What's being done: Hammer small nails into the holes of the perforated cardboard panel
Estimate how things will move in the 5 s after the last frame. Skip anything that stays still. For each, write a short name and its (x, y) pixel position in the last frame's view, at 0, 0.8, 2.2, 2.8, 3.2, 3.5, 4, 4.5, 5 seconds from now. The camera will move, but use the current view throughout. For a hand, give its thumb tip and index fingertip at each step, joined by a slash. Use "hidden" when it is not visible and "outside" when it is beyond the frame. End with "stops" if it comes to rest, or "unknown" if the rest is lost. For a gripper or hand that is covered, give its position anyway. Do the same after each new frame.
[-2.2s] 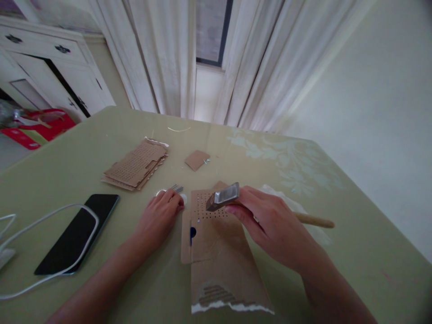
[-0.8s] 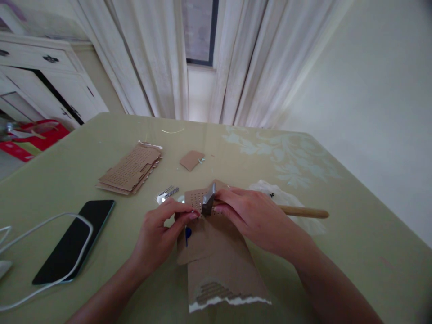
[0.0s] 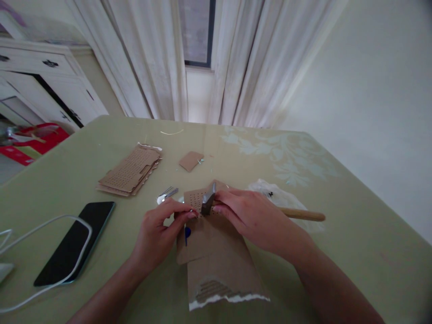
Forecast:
hammer with wooden handle: (209, 200) (208, 199) (211, 195) (203, 211) (212, 204) (212, 204) (212, 204) stops
small nail: hidden hidden hidden hidden hidden hidden (161, 193) (186, 202) (201, 212)
left hand: (191, 211)/(194, 213) (192, 211)/(195, 214) (199, 219)/(202, 221) (203, 228)/(202, 208) (180, 199)/(185, 193) (162, 192)/(164, 192) (159, 193)/(159, 196) (187, 200)/(187, 201) (199, 215)/(201, 217)
right hand: (215, 207)/(214, 210) (215, 205)/(211, 207) (215, 207)/(212, 208) (212, 218)/(210, 216) (218, 210)/(218, 215) (218, 212)/(218, 217) (219, 211)/(218, 216) (222, 207)/(224, 210) (222, 206)/(222, 211)

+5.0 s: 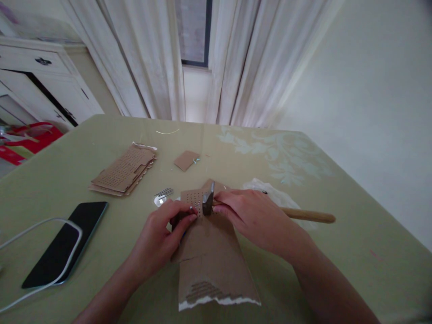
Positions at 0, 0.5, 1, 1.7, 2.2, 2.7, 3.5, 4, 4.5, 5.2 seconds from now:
hammer with wooden handle: (208, 200) (208, 200) (202, 200) (203, 206) (208, 198) (200, 211) (212, 204) stops
small nail: (194, 211) (196, 211) (194, 215) (196, 216) (198, 217) (198, 219) stops
small nail: hidden hidden hidden hidden hidden hidden hidden (158, 190) (201, 210) (198, 210)
left hand: (193, 214)/(195, 216) (193, 215)/(195, 216) (193, 216)/(198, 219) (195, 218)/(201, 222) (197, 220)/(201, 221) (199, 223)/(201, 210) (163, 191)/(163, 194) (160, 189)/(160, 191) (200, 210)/(200, 211) (197, 213)/(200, 213)
right hand: (215, 205)/(216, 210) (215, 206)/(217, 211) (213, 206)/(208, 206) (212, 212)/(210, 215) (211, 210)/(206, 210) (209, 213)/(208, 218) (218, 211)/(221, 219) (218, 209)/(220, 218) (218, 208)/(218, 217) (217, 209)/(216, 215)

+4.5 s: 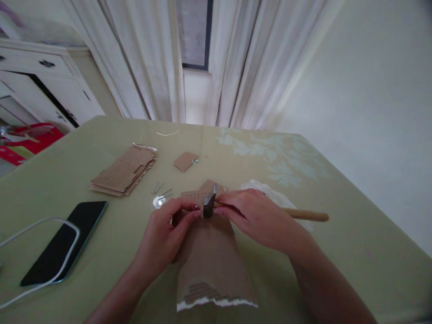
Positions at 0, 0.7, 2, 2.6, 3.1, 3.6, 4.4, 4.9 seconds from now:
hammer with wooden handle: (209, 202) (209, 203) (216, 189) (205, 206) (217, 200) (212, 206) stops
small nail: (198, 209) (196, 209) (203, 215) (201, 219) (199, 222) stops
small nail: hidden hidden hidden hidden hidden hidden (163, 192) (187, 202)
left hand: (198, 209)/(198, 210) (195, 212)/(198, 212) (200, 216)/(204, 219) (202, 221)/(200, 201) (205, 228)/(198, 196) (199, 226)/(192, 204) (161, 190)/(164, 193) (184, 200)/(186, 200)
right hand: (216, 207)/(216, 217) (215, 209)/(214, 214) (217, 202)/(209, 203) (212, 213)/(208, 213) (217, 212)/(211, 216) (220, 213)/(217, 217) stops

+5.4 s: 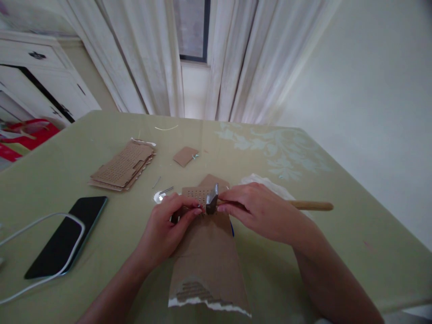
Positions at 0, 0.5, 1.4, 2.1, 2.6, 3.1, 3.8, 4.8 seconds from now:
hammer with wooden handle: (212, 201) (211, 198) (224, 186) (213, 195) (219, 190) (204, 206) (217, 204) (217, 203)
small nail: (201, 208) (202, 210) (206, 212) (206, 213) (206, 214) (205, 216) stops
left hand: (197, 208)/(199, 209) (200, 211)/(203, 211) (203, 214)/(207, 216) (203, 215)/(207, 217) (202, 215)/(207, 216) (211, 229)/(205, 199) (175, 190)/(181, 186) (190, 198)/(192, 199)
right hand: (218, 207)/(215, 211) (220, 203)/(217, 207) (222, 203)/(217, 208) (221, 205)/(219, 211) (220, 204)/(216, 210) (214, 212)/(215, 217) (224, 209)/(225, 217) (225, 206)/(223, 211)

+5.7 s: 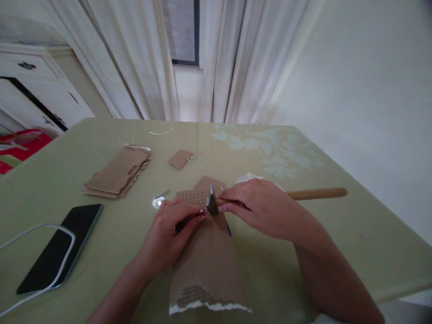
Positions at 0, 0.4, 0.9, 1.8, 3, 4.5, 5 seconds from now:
hammer with wooden handle: (212, 201) (212, 194) (217, 191) hidden (300, 149) (280, 156) (280, 155)
small nail: hidden hidden hidden hidden (200, 223) hidden (200, 234)
small nail: hidden hidden hidden hidden (204, 222) hidden (205, 233)
small nail: hidden hidden hidden hidden (209, 222) (210, 231) (209, 232)
small nail: (204, 212) (205, 214) (206, 215) hidden (212, 222) (215, 231) (214, 232)
left hand: (201, 214)/(205, 216) (203, 216)/(207, 221) (201, 216)/(208, 218) (210, 227)/(207, 205) (200, 213)/(192, 195) (205, 224)/(198, 219) (194, 209)/(191, 223)
right hand: (220, 204)/(221, 210) (217, 204)/(210, 208) (217, 205)/(210, 207) unknown

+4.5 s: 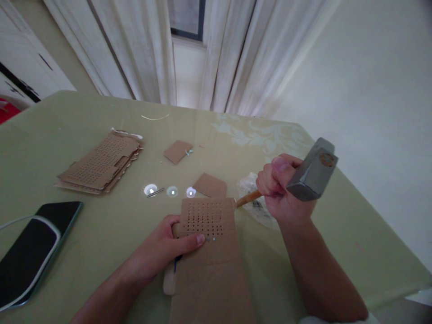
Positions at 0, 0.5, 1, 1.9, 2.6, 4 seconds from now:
hammer with wooden handle: (313, 171) (313, 171) (313, 171) (313, 170) (313, 170) (216, 184)
perforated cardboard panel with torn edge: (210, 262) (210, 262) (209, 261) (207, 261) (209, 261) (203, 268)
small nail: hidden (193, 243) (191, 241) (189, 243) (190, 241) (182, 250)
small nail: hidden (198, 243) (196, 241) (194, 242) (195, 241) (187, 250)
small nail: hidden (204, 242) (202, 240) (199, 241) (201, 240) (193, 252)
small nail: (209, 239) (209, 242) (207, 240) (205, 241) (207, 240) (201, 252)
small nail: (214, 238) (214, 241) (213, 239) (211, 240) (213, 239) (209, 253)
left hand: (205, 233)/(196, 222) (193, 217)/(187, 227) (197, 213)/(190, 223) (191, 210)/(188, 220) (187, 205)/(185, 234) (181, 213)/(169, 246)
right hand: (268, 157)/(287, 188) (271, 157)/(287, 187) (270, 156)/(286, 186) (270, 156)/(286, 186) (270, 157)/(286, 187) (235, 214)/(229, 219)

